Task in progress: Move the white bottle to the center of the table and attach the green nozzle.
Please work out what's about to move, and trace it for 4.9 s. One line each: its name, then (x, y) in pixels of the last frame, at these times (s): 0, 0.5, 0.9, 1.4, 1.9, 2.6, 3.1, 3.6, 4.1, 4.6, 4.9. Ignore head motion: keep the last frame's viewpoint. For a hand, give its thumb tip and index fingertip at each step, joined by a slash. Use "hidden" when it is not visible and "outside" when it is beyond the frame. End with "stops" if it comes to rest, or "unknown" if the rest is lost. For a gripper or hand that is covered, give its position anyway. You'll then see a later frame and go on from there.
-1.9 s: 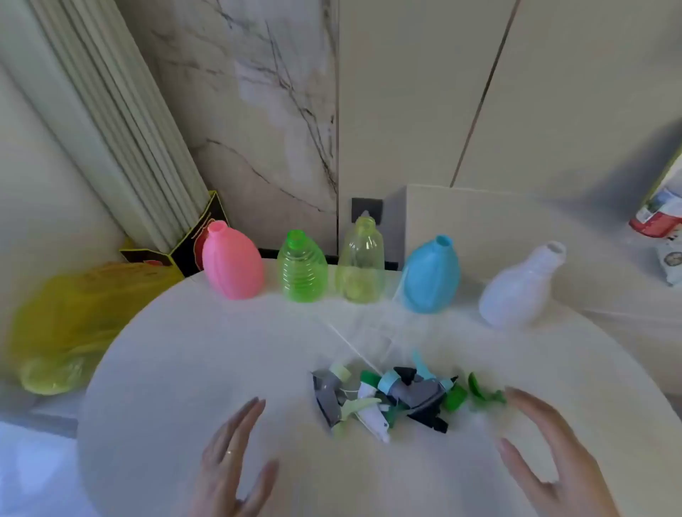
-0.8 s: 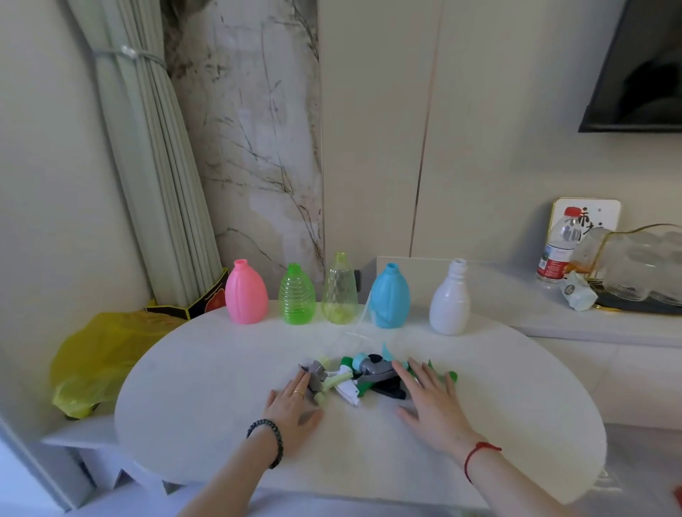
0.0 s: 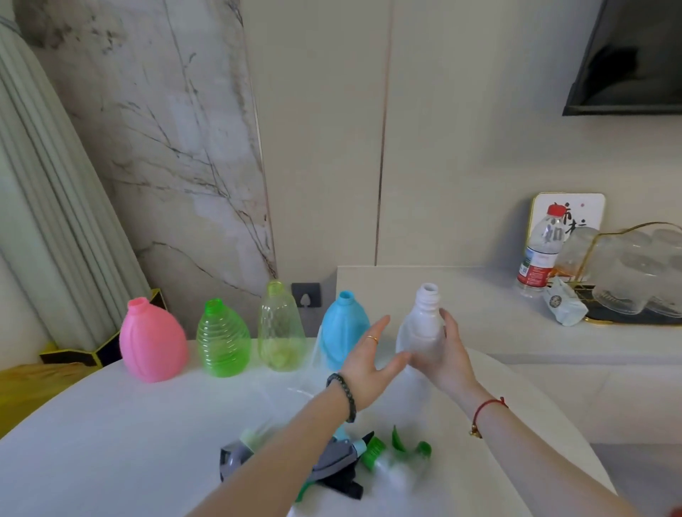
white plastic bottle: (423, 333) (359, 436) outside outside (212, 505) (231, 503) (236, 496) stops
green and translucent spray nozzle: (397, 463) (397, 463) (397, 463) (397, 463) (379, 465) (404, 318) (267, 294) (204, 413) (201, 426) (212, 417) (212, 417)
left hand: (408, 351)/(386, 314) (348, 427)/(330, 363) outside/(285, 480) outside/(239, 461) (220, 504)/(214, 448) (241, 505)/(234, 444) (244, 506)/(235, 437) (245, 501)/(234, 434) (245, 503)/(235, 437) (244, 504)/(235, 439) (244, 503)/(234, 433)
right hand: (400, 354)/(430, 312) (341, 489)/(361, 389) outside/(286, 492) outside/(344, 429) (364, 487)/(360, 416) (363, 356)/(372, 336) (234, 355)/(241, 328) (212, 454)/(214, 420) (154, 442)/(225, 415) (218, 452)/(182, 414) (196, 456)/(207, 425)

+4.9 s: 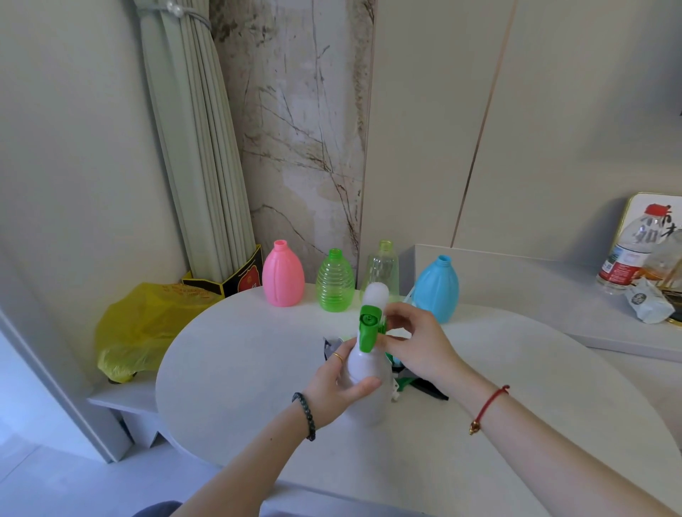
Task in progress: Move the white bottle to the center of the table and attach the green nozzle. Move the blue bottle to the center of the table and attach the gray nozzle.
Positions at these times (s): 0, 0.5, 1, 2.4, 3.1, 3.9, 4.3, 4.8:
white plastic bottle: (369, 378) (369, 379) (368, 378) (435, 347) (525, 304) (526, 298) stops
green and translucent spray nozzle: (373, 310) (371, 304) (375, 303) (458, 265) (540, 245) (546, 240) stops
blue plastic bottle: (436, 290) (436, 290) (436, 290) (436, 290) (436, 290) (443, 287) (456, 265) (383, 387)
left hand: (378, 378)/(365, 337) (378, 379)/(362, 336) (378, 378)/(364, 338) (437, 341)/(430, 309) (525, 293)/(511, 280) (453, 286)/(429, 257) (465, 272)/(452, 231) (400, 404)/(385, 338)
right hand: (359, 334)/(368, 316) (350, 339)/(356, 309) (359, 336)/(363, 307) (421, 381)/(444, 327) (509, 319)/(531, 293) (428, 301)/(447, 274) (443, 283)/(467, 247) (374, 419)/(392, 352)

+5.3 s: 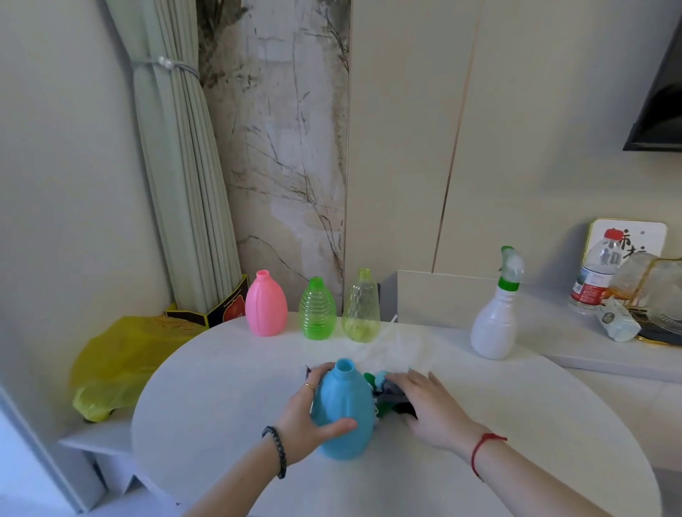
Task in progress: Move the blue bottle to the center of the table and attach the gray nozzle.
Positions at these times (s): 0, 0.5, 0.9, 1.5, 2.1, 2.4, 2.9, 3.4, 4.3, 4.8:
blue plastic bottle: (344, 410) (347, 406) (347, 406) (348, 408) (348, 407) (346, 408) (349, 407) (351, 408) (433, 313) (445, 321)
gray spray nozzle with blue trigger: (392, 387) (429, 304) (402, 262) (353, 340) (346, 346) (337, 335) (349, 343) (352, 345) (439, 252) (452, 273)
left hand: (358, 423)/(340, 366) (361, 418)/(344, 363) (361, 416)/(344, 362) (363, 414)/(341, 358) (364, 416)/(341, 356) (364, 415)/(344, 361) (364, 416)/(343, 357) (370, 417)/(345, 359) (441, 314)/(420, 284) (448, 314)/(434, 295)
right hand: (407, 405)/(383, 371) (419, 307)/(411, 291) (387, 262)/(379, 256) (352, 349)/(347, 346) (346, 365)/(352, 353) (325, 329)/(345, 339) (346, 355)/(353, 348) (349, 358)/(338, 329) (415, 329)/(446, 284) (436, 333)/(450, 302)

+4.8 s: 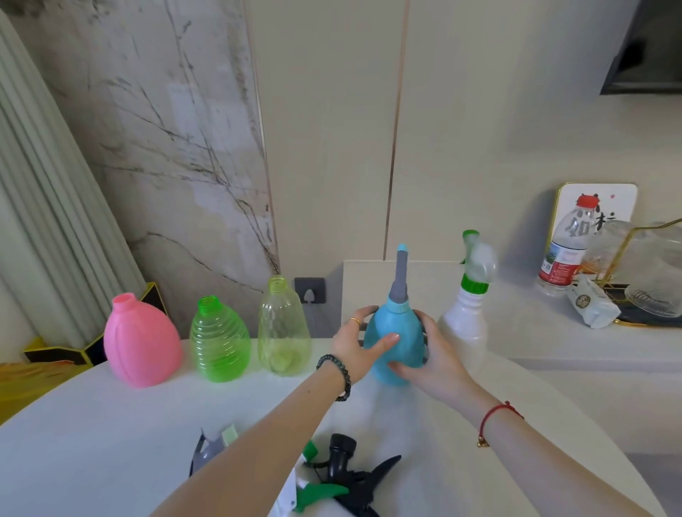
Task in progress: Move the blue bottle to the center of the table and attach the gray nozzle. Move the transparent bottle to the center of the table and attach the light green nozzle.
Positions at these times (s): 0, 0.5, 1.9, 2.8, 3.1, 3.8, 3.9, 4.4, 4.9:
transparent yellowish bottle: (283, 329) (283, 329) (283, 329) (283, 329) (284, 331) (208, 445) (204, 459) outside outside
gray spray nozzle with light green trigger: (210, 450) (210, 450) (210, 450) (253, 426) (385, 238) (315, 128) (274, 174) (182, 431) (190, 416)
left hand: (398, 331)/(380, 303) (296, 340)/(294, 320) (259, 378)/(242, 347) (264, 313)/(243, 275) (304, 319)/(286, 285) (247, 429)/(222, 354) (243, 445)/(220, 362) (237, 506)/(210, 407) (230, 507)/(200, 449)
right hand: (382, 361)/(400, 314) (382, 382)/(379, 334) (310, 451)/(296, 436) (261, 414)/(231, 403) (354, 253)/(355, 223) (257, 166)/(252, 149) (221, 215)/(218, 197) (160, 447)/(148, 458) (169, 455)/(201, 429)

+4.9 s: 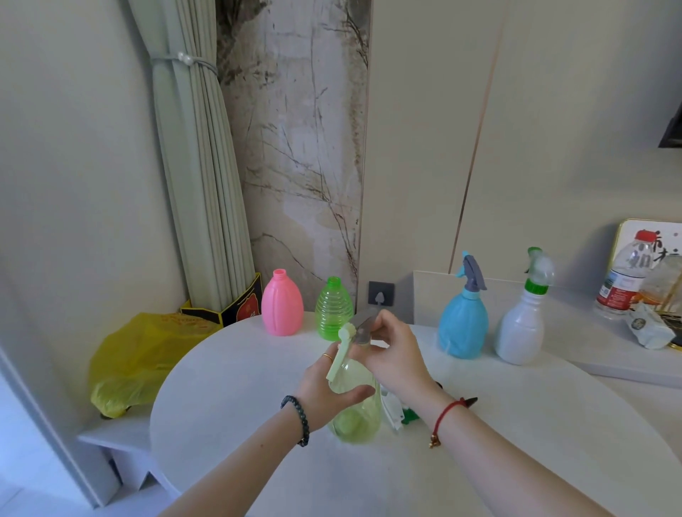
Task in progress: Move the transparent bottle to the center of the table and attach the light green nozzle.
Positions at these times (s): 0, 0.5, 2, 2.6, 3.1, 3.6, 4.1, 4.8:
gray spray nozzle with light green trigger: (358, 329) (351, 328) (361, 315) stops
left hand: (372, 389)/(358, 353) (375, 389)/(355, 341) (349, 350)/(334, 313) (357, 316)/(364, 295) stops
right hand: (345, 349)/(362, 339) (344, 343)/(349, 334) (333, 341)/(368, 340) (338, 343)/(341, 332) (330, 343)/(346, 336) (327, 349)/(345, 338) (340, 348)/(338, 336) (340, 341)/(341, 341)

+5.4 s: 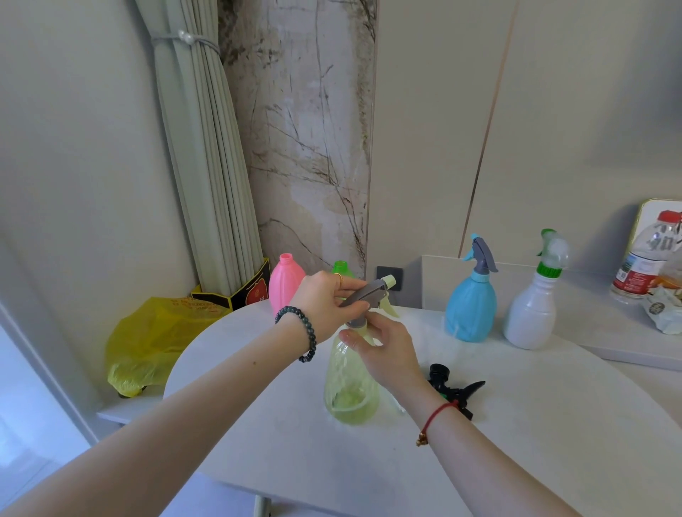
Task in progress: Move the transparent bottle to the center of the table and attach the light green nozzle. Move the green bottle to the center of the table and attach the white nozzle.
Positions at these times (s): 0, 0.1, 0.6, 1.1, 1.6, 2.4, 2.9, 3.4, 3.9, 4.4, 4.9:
transparent yellowish bottle: (352, 381) (352, 382) (355, 382) (384, 280) (414, 295) (411, 300) stops
gray spray nozzle with light green trigger: (367, 298) (369, 303) (363, 302) (376, 204) (422, 240) stops
green ribbed bottle: (341, 268) (341, 268) (341, 268) (341, 268) (341, 268) (365, 263) (355, 324) (358, 390) (346, 401) (337, 399) (338, 404)
white spray nozzle with green trigger: (400, 396) (400, 396) (400, 396) (400, 396) (400, 396) (400, 396) (402, 350) (406, 244) (395, 266) (361, 336) (356, 336)
left hand: (367, 303)/(369, 282) (358, 293)/(353, 270) (368, 390)/(350, 340) (396, 282)/(372, 264) (422, 292)/(403, 278) (359, 302)/(334, 272) (361, 373)/(344, 322) (376, 407)/(356, 343) (376, 408)/(356, 343) (376, 407)/(352, 346) (360, 392)/(341, 333)
right hand: (338, 330)/(343, 323) (338, 330)/(343, 320) (341, 333)/(344, 324) (377, 308)/(394, 263) (405, 308)/(421, 285) (417, 352)/(400, 335) (408, 339)/(393, 326) (394, 251)/(389, 247) (382, 274)/(378, 272) (352, 346)/(352, 336) (344, 351)/(359, 343)

